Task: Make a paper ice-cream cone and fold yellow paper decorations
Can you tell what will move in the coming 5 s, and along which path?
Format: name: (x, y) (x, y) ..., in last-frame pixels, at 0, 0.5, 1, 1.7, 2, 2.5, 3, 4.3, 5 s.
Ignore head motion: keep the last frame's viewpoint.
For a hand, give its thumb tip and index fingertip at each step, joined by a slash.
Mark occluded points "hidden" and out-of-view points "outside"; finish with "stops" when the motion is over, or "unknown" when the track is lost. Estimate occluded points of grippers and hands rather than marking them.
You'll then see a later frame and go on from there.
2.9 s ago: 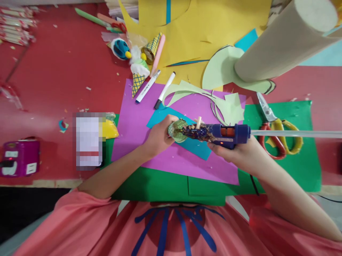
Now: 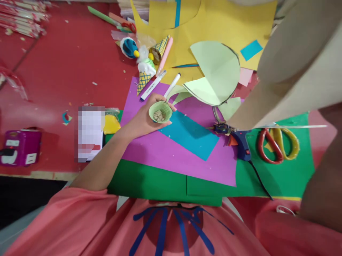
green crosshatched paper cone: (160, 112) (153, 110) stops
blue hot glue gun: (237, 137) (237, 137) (237, 137) (237, 137) (237, 137) (237, 137) (245, 126) stops
beige tissue roll: hidden (277, 119) (223, 105) (213, 91) (252, 52) (251, 64) stops
beige tissue sheet: hidden hidden hidden (190, 135) (190, 127) (177, 126) (183, 143) (195, 144) (193, 134)
left hand: (171, 125)/(167, 107) (148, 115)/(157, 102) (193, 116)/(188, 99) (183, 109)/(186, 112) (178, 118)/(179, 122) (167, 121)/(170, 123) (176, 136)/(174, 142) (172, 134)/(174, 137) (187, 134)/(183, 131)

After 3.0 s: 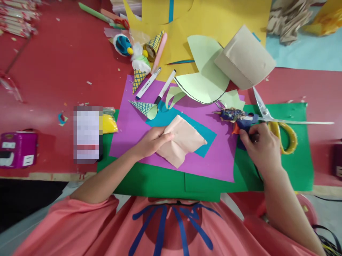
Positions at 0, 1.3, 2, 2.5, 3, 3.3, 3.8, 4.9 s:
green crosshatched paper cone: (145, 110) (145, 110) (145, 110) (145, 110) (145, 110) (145, 110) (145, 110) (166, 120)
beige tissue sheet: (180, 140) (192, 141) (189, 131) (188, 137) (187, 134) (189, 133) (189, 138) (201, 126)
left hand: (172, 134)/(171, 140) (168, 131)/(170, 134) (182, 131)/(179, 128) (178, 127)/(179, 124) (183, 135)/(178, 130) (183, 136)/(181, 128) (183, 138)/(182, 135) (167, 129)/(168, 115)
right hand: (239, 132)/(249, 136) (210, 132)/(202, 137) (187, 132)/(190, 130) (192, 130)/(186, 129) (193, 134)/(198, 125) (190, 134)/(190, 129) (189, 139)/(186, 128) (202, 128)/(202, 118)

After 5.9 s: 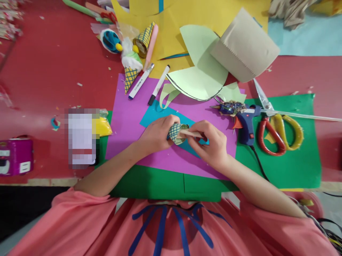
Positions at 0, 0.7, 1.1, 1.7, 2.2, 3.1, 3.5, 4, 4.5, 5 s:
green crosshatched paper cone: (177, 133) (172, 133) (172, 133) (173, 136) (168, 135) (169, 135) (169, 135) (171, 136) stops
beige tissue sheet: (189, 134) (176, 134) (174, 133) (177, 137) (169, 132) (171, 133) (170, 133) (172, 133) stops
right hand: (189, 133)/(187, 135) (179, 147)/(175, 135) (179, 147)/(173, 138) (175, 151)/(172, 141) (175, 151)/(166, 141) (178, 151)/(169, 140) (177, 150)/(169, 140) (179, 152)/(169, 142) (178, 150)/(168, 137) (177, 148)/(171, 134)

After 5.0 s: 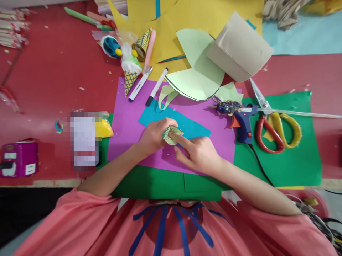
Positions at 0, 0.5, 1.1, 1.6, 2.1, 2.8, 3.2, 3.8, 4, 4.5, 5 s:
green crosshatched paper cone: (171, 135) (170, 126) (172, 129) (171, 126) (171, 127) (170, 128) (171, 128) (170, 128) (170, 127) (167, 121) (161, 118)
blue hot glue gun: (241, 114) (238, 113) (251, 110) (245, 119) (216, 132) (212, 134) (209, 133) (209, 131) (210, 131) (243, 125) (239, 124)
beige tissue sheet: (173, 133) (169, 126) (170, 128) (169, 125) (170, 127) (170, 128) (171, 128) (171, 128) (171, 128) (166, 121) (160, 118)
left hand: (177, 132)/(175, 126) (176, 131)/(174, 119) (177, 134)/(174, 121) (173, 129)/(172, 118) (171, 129)/(172, 119) (170, 129)/(173, 119) (170, 129)/(173, 120) (170, 129)/(173, 120) (168, 128)/(172, 119) (168, 125)/(165, 111) (162, 121)/(159, 105)
right hand: (176, 147)/(170, 134) (234, 124)/(240, 121) (238, 126)/(247, 120) (227, 137)/(230, 137) (203, 140)/(206, 145) (198, 142)/(198, 141) (197, 142)/(197, 142) (196, 139)/(198, 141) (197, 140)/(199, 139) (241, 132)/(241, 128) (279, 94)/(277, 90)

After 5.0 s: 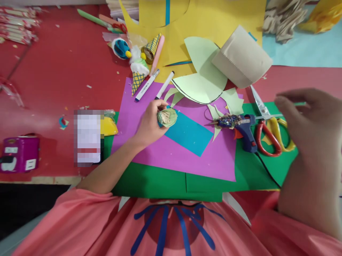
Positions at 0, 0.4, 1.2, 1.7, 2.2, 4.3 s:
green crosshatched paper cone: (167, 118) (163, 113) (159, 116) stops
beige tissue roll: (242, 57) (239, 53) (189, 157) (179, 161) (168, 176) (215, 22)
beige tissue sheet: hidden hidden hidden (204, 148) (206, 155) (215, 156)
left hand: (167, 122)/(165, 106) (157, 117)/(165, 108) (190, 164)/(181, 142) (168, 162)/(174, 142) (144, 157)/(164, 137) (166, 92)/(174, 76)
right hand: (279, 100)/(276, 96) (231, 83)/(261, 47) (186, 184)/(197, 141) (205, 151)/(207, 164) (228, 147)/(225, 161) (227, 157)/(222, 154)

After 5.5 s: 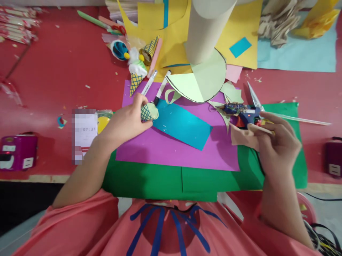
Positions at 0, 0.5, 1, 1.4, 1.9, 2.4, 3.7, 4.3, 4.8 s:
green crosshatched paper cone: (149, 112) (161, 118) (171, 134) (172, 137) (175, 138) (172, 136) (171, 134) stops
beige tissue sheet: (246, 137) (214, 133) (188, 134) (184, 143) (184, 147) (180, 139) (179, 139) (175, 145) (174, 142)
left hand: (151, 122)/(150, 104) (171, 127)/(165, 117) (175, 142)/(176, 129) (178, 142)/(179, 132) (178, 141)/(181, 134) (176, 139)/(178, 131) (172, 137)/(175, 129) (175, 135)/(174, 131) (175, 131)/(174, 130)
right hand: (255, 132)/(250, 132) (219, 120)/(208, 118) (196, 131)/(192, 120) (184, 139)/(186, 141) (179, 141)/(178, 141) (178, 150)/(173, 139) (182, 148)/(174, 139) (173, 154)/(169, 138) (178, 149)/(167, 138)

